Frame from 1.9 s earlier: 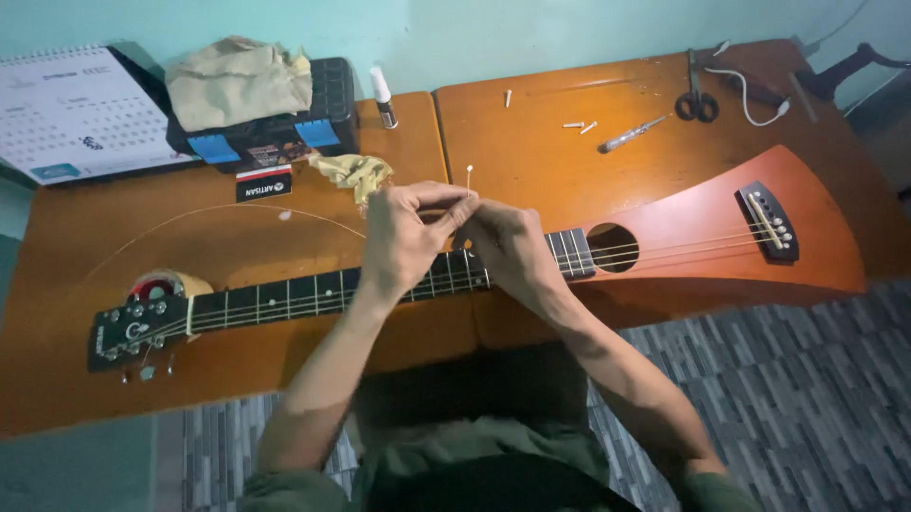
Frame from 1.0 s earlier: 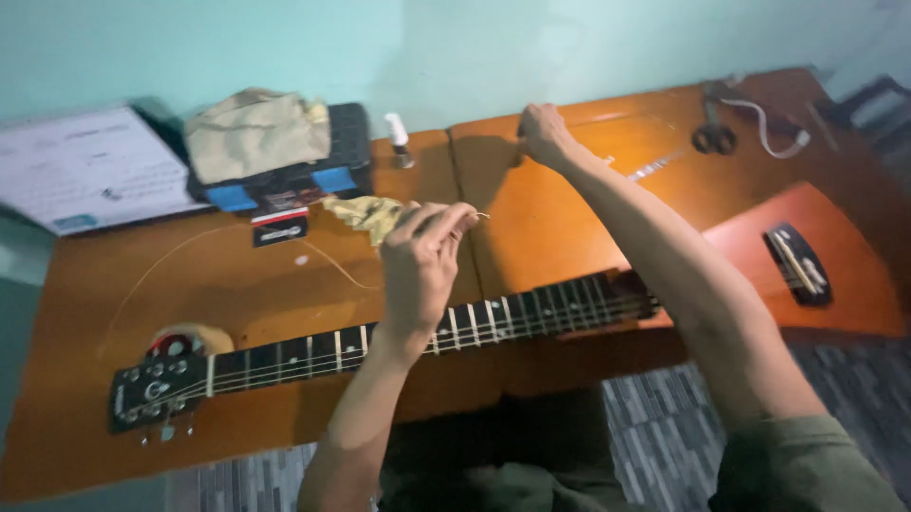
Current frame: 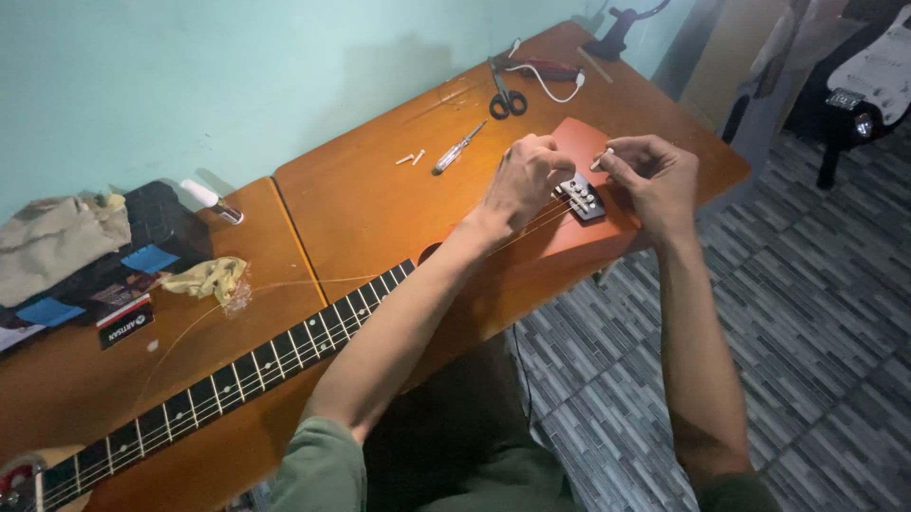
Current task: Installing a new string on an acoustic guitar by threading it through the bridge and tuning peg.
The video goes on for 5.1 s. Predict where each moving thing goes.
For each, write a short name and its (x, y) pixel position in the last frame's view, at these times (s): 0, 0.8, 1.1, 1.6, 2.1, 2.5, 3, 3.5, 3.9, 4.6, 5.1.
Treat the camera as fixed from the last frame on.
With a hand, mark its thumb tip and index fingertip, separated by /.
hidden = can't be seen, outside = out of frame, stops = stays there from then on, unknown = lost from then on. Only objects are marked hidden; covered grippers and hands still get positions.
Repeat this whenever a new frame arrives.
thin bronze guitar string: (306, 282) (306, 266) (306, 264) (307, 267) (308, 270) (310, 276) (314, 255) (319, 233) hidden hidden hidden
white bridge pin: (601, 159) (573, 171) (566, 174) (564, 176) hidden hidden hidden hidden hidden hidden hidden
left hand: (570, 173)/(573, 180) (546, 182)/(559, 188) (559, 180)/(567, 107) (557, 185)/(568, 131) (553, 179)/(544, 177) (537, 178)/(541, 200) (548, 139)/(553, 142) (542, 172)/(544, 184) (497, 165)/(500, 163) unknown
right hand: (600, 152)/(611, 139) (583, 173)/(579, 159) (574, 175)/(569, 173) (582, 174)/(573, 173) (586, 178)/(572, 155) (584, 177)/(585, 165) (588, 182)/(590, 178) (598, 187)/(599, 175) (595, 184)/(603, 180) unknown

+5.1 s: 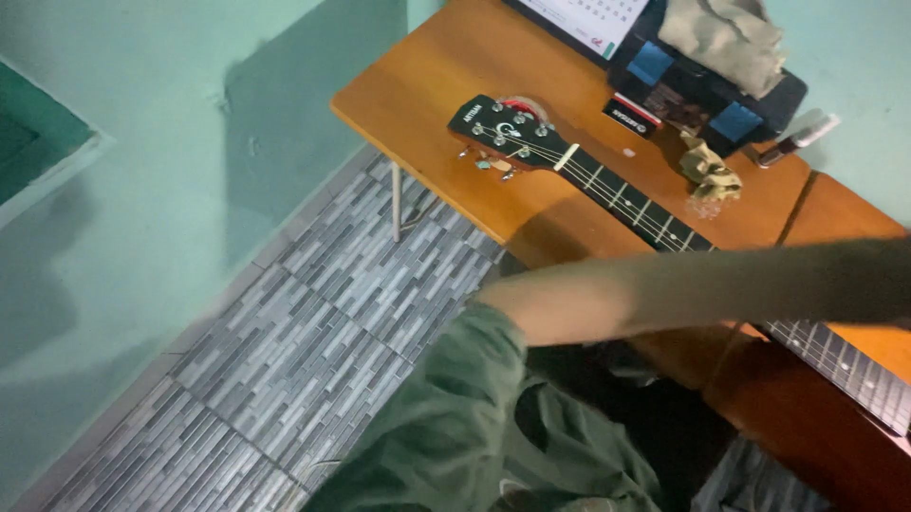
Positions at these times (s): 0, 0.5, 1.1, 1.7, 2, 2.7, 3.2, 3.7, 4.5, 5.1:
thin bronze guitar string: hidden (640, 167) (617, 184) (594, 200) (594, 200) (594, 200) (552, 148) (509, 94) (554, 98) (532, 116)
orange acoustic travel guitar: (783, 330) (783, 330) (754, 292) (791, 293) (810, 298) (784, 286) (716, 252) stops
roll of tan tape: (521, 117) (531, 121) (542, 126) (515, 152) (513, 154) (515, 154) (525, 152) stops
left hand: (904, 307)/(902, 298) (607, 143)/(599, 149) (570, 85)/(577, 80) (527, 194)/(531, 179) (544, 175)/(546, 167) (518, 195)/(526, 186) (575, 161)/(581, 142) (561, 101)/(571, 102) (528, 88)/(523, 76) (514, 114)/(521, 103)

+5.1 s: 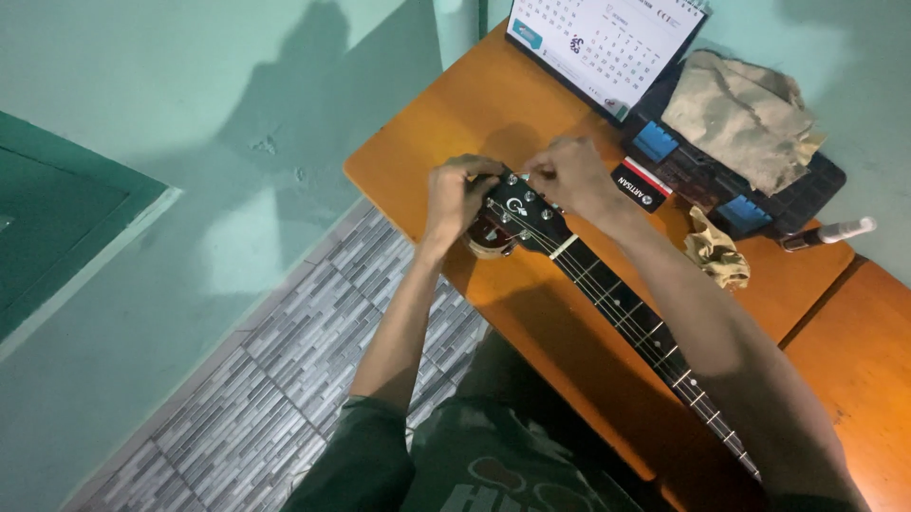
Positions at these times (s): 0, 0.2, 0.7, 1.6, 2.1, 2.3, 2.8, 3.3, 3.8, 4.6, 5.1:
thin bronze guitar string: (524, 175) (523, 177) (740, 468) (721, 459) (719, 457) (720, 455) (524, 175) (634, 301) (622, 292) (619, 268) (623, 269)
right hand: (533, 178)/(529, 174) (531, 177)/(527, 174) (529, 183)/(526, 177) (526, 182)/(530, 176) (530, 184)/(530, 176) (529, 186)/(524, 178) (520, 186)/(518, 178) (554, 214)/(546, 206) (572, 180)/(579, 190) (523, 181)/(521, 176) (523, 172)/(522, 174)

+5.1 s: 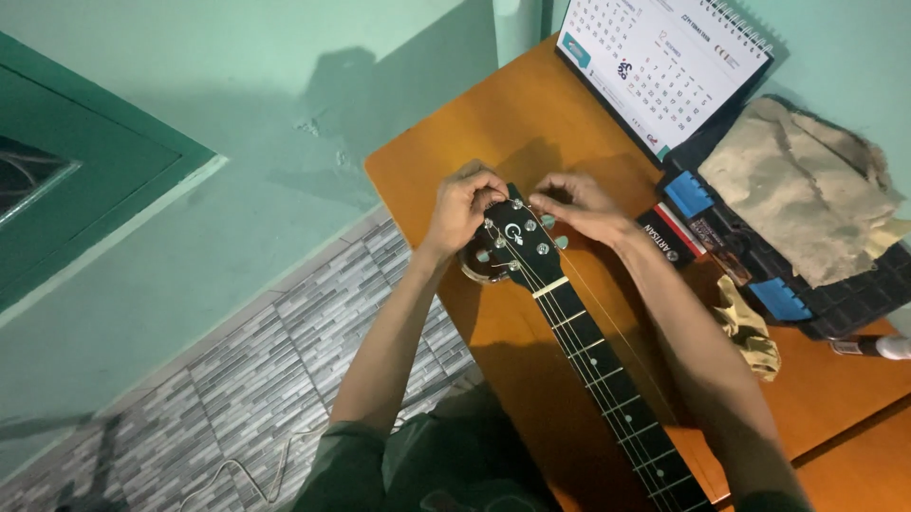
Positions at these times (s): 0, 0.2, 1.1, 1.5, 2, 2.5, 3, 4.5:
left hand: (508, 191)/(508, 194) (508, 192)/(508, 195) (508, 191)/(509, 196) (502, 190)/(502, 199) (508, 165)/(493, 177) (511, 204)/(512, 197) (507, 198)/(506, 196) (508, 197)/(510, 198)
right hand: (533, 205)/(534, 206) (546, 211)/(543, 212) (532, 212)/(532, 212) (543, 210)/(527, 203) (538, 188)/(536, 217) (535, 199)/(544, 223) (532, 197)/(542, 225) (542, 205)/(532, 210)

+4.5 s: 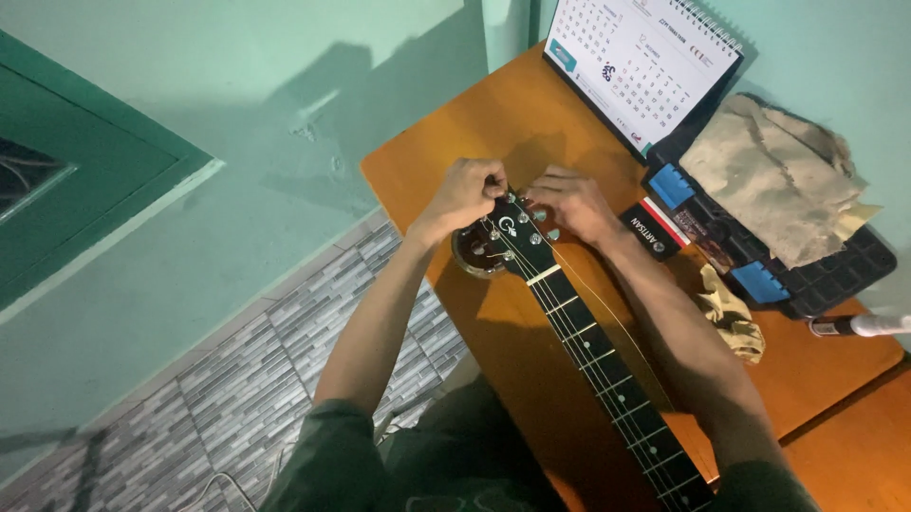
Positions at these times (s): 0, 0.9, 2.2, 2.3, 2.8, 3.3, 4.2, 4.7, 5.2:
thin bronze guitar string: (621, 326) (621, 323) (605, 343) (607, 343) (601, 349) stops

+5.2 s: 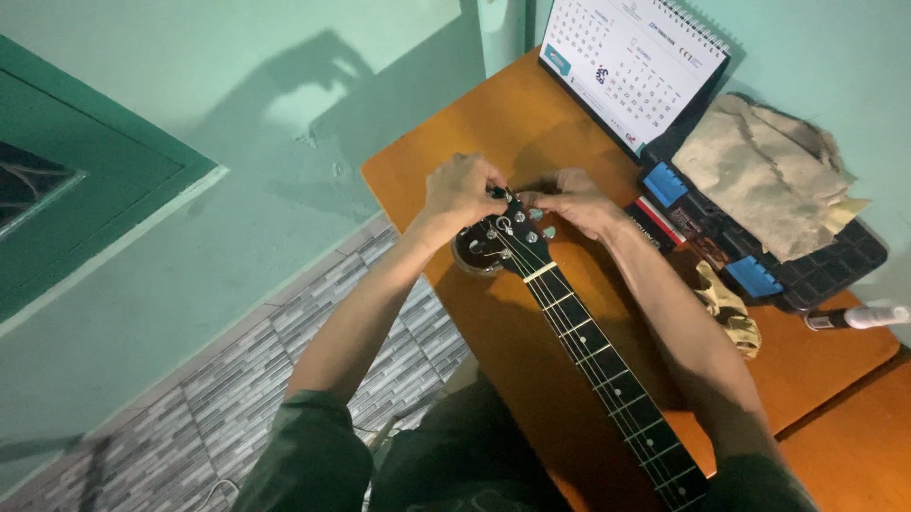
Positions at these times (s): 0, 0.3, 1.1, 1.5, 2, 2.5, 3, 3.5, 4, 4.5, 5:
left hand: (507, 206)/(504, 188) (509, 205)/(511, 180) (511, 211)/(508, 179) (510, 197)/(514, 183) (525, 194)/(528, 194) (511, 194)/(514, 207) (495, 207)/(509, 216) (495, 207)/(502, 205) (497, 208)/(503, 203) (494, 204)/(497, 197) (493, 204)/(495, 198)
right hand: (520, 199)/(526, 202) (521, 205)/(521, 193) (521, 206)/(522, 197) (526, 207)/(521, 195) (518, 201)/(526, 211) (519, 196)/(532, 216) (514, 204)/(525, 222) (523, 203)/(520, 201) (519, 206)/(522, 208) (520, 189)/(530, 217) (539, 201)/(514, 198)

